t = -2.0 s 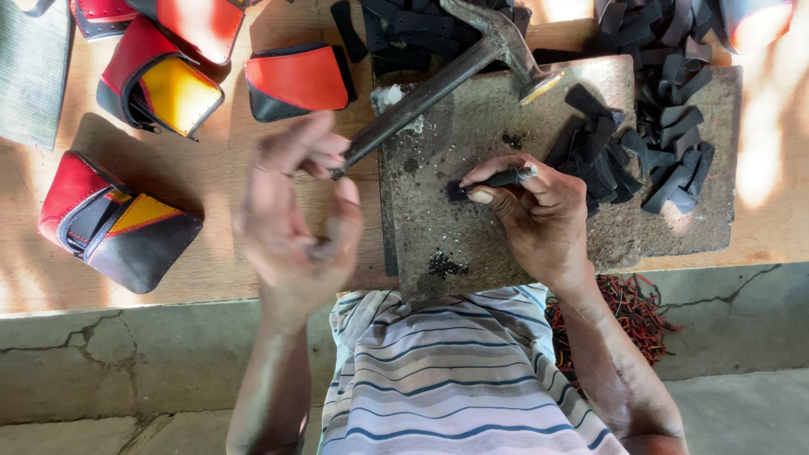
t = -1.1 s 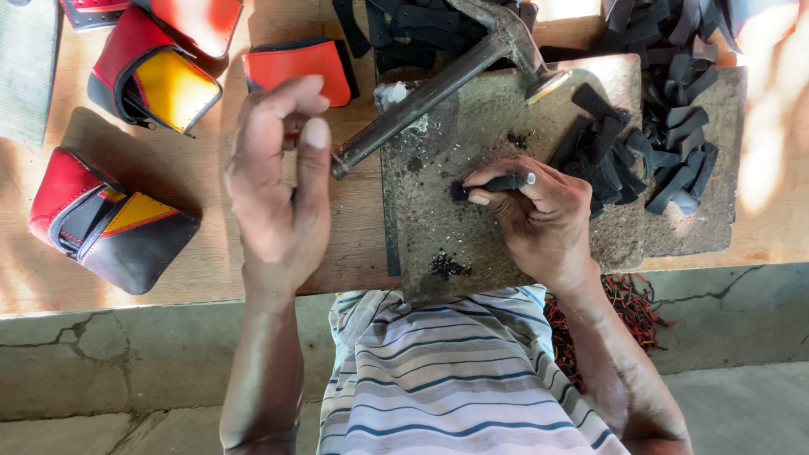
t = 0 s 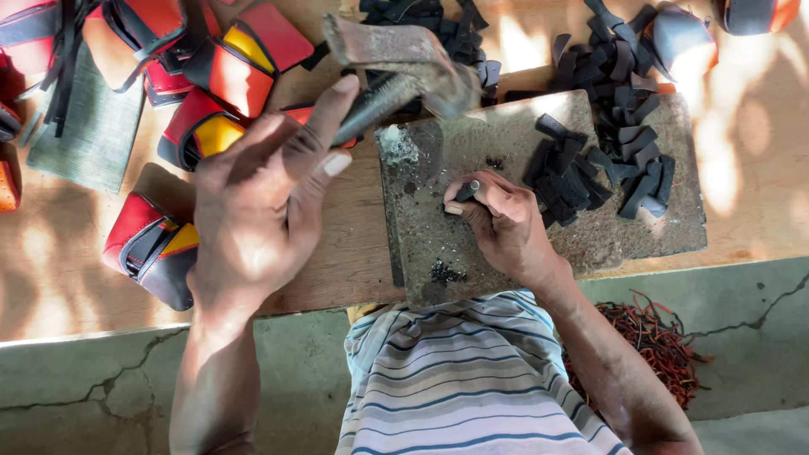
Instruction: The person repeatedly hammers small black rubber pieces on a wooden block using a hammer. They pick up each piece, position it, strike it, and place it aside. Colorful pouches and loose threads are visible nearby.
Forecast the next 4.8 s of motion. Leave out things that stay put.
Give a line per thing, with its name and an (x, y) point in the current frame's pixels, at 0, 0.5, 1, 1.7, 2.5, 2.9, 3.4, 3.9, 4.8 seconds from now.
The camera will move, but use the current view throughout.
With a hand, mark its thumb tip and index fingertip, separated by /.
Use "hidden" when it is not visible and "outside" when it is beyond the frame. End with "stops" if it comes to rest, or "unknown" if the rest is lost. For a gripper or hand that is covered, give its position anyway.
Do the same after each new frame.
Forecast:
metal claw hammer: (386, 96) (337, 110) (416, 170) (437, 150) (434, 159) stops
metal hole punch: (468, 191) (467, 193) (476, 186) (489, 175) (541, 194) (568, 197) (616, 180) (603, 183) (489, 173)
small black rubber strip: (441, 202) (441, 202) (441, 202) (441, 202) (474, 188) hidden hidden hidden hidden
small black rubber strip: hidden hidden hidden hidden hidden hidden hidden (487, 174) (451, 195)
left hand: (339, 156)/(334, 90) (308, 162)/(331, 103) (349, 213)/(379, 158) (412, 181)/(426, 153) (447, 201)/(450, 183) (449, 134)/(448, 104) (548, 178)/(551, 154) (469, 157)/(457, 167) (450, 248)/(442, 205)
right hand: (466, 206)/(467, 204) (473, 211)/(480, 205) (460, 205)/(442, 189) (465, 185)/(460, 184) (515, 199)/(517, 190) (543, 199)/(539, 192) (599, 181)/(592, 179) (584, 183)/(583, 180) (468, 185)/(471, 178)

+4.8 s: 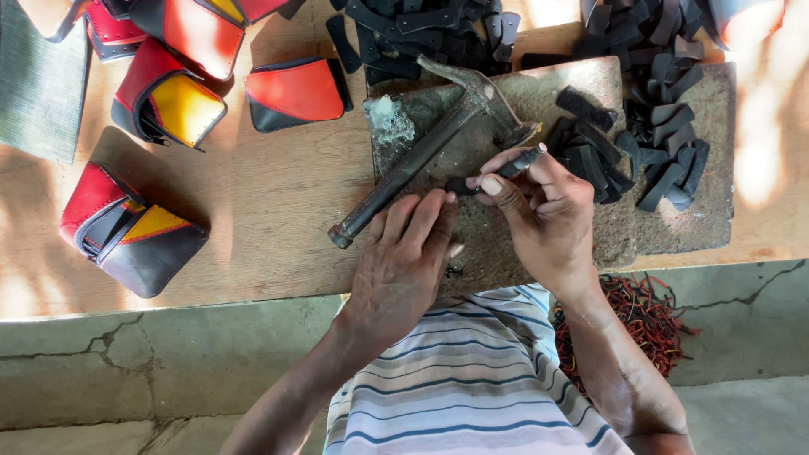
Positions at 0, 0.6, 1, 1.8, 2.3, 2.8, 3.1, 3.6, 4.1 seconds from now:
metal claw hammer: (432, 142) (432, 142) (432, 142) (432, 142) (432, 142) (432, 142) (434, 133) (409, 125) (432, 183)
metal hole punch: (509, 169) (497, 175) (498, 170) (501, 171) (496, 173) (490, 183) (488, 190) (483, 184) hidden
left hand: (457, 249)/(451, 200) (457, 253)/(450, 204) (459, 250)/(452, 201) (456, 246)/(454, 203) (455, 247)/(453, 200) (441, 213)/(430, 181) (411, 185)/(393, 166) (339, 202)/(355, 125) (340, 209)/(395, 155)
right hand: (483, 181)/(487, 173) (472, 186)/(471, 171) (473, 181)/(472, 169) (474, 182)/(475, 165) (469, 180)/(470, 166) (478, 184)/(472, 176) (478, 186)/(476, 179) (469, 192)/(472, 188) (472, 192)/(467, 188)

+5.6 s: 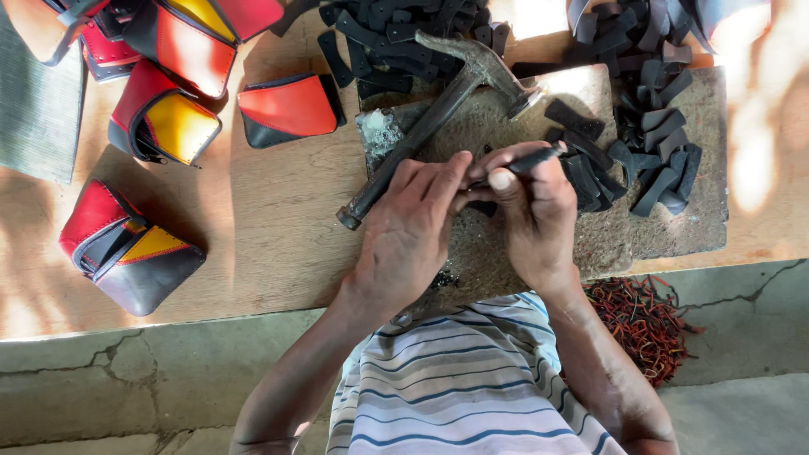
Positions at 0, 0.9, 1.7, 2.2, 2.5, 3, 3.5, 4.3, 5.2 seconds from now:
metal hole punch: (520, 166) (518, 178) (525, 179) (493, 187) (485, 186) (477, 188) (473, 191) stops
small black rubber strip: (479, 205) (468, 184) (468, 202) (447, 205) stops
left hand: (438, 211)/(461, 146) (454, 181)/(459, 180) (456, 218)/(456, 196) (438, 263)/(443, 232) (442, 261)/(438, 216) (435, 263)/(437, 218) (426, 265)/(433, 220) (434, 219)/(434, 192) (468, 188)/(472, 171)
right hand: (496, 172)/(497, 165) (496, 181)/(491, 180) (496, 192)/(500, 178) (465, 195)/(471, 180) (458, 194)/(463, 182) (454, 196)/(454, 189) (471, 198)/(464, 165) (484, 207)/(456, 195) (465, 193)/(459, 185)

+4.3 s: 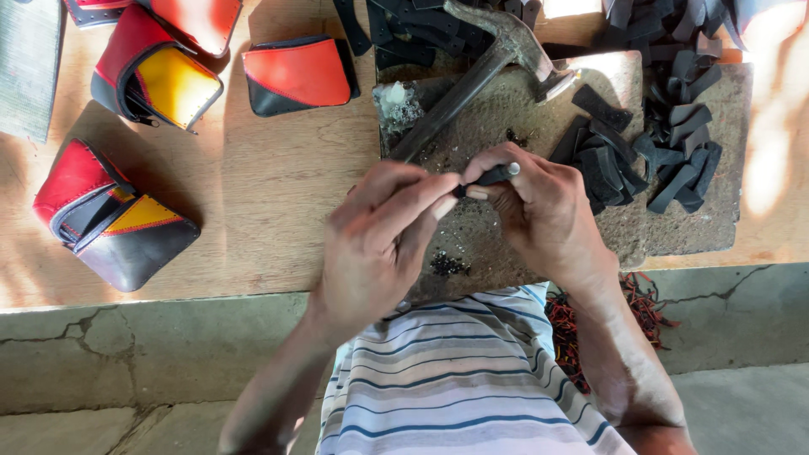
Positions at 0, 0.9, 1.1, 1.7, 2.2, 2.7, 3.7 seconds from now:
metal claw hammer: (459, 95) (459, 95) (460, 90) (435, 43) (409, 16) (461, 136) (430, 75)
left hand: (454, 204)/(459, 174) (499, 171)/(506, 154) (425, 142)/(401, 131) (413, 162)/(403, 139) (407, 114)/(414, 87) (321, 193)/(417, 153) (374, 140)/(407, 61)
right hand: (502, 195)/(477, 180) (484, 178)/(481, 169) (485, 188)/(483, 177) (476, 190)/(478, 178) (489, 190)/(490, 187) (482, 186)/(481, 179) (477, 184)/(492, 172)

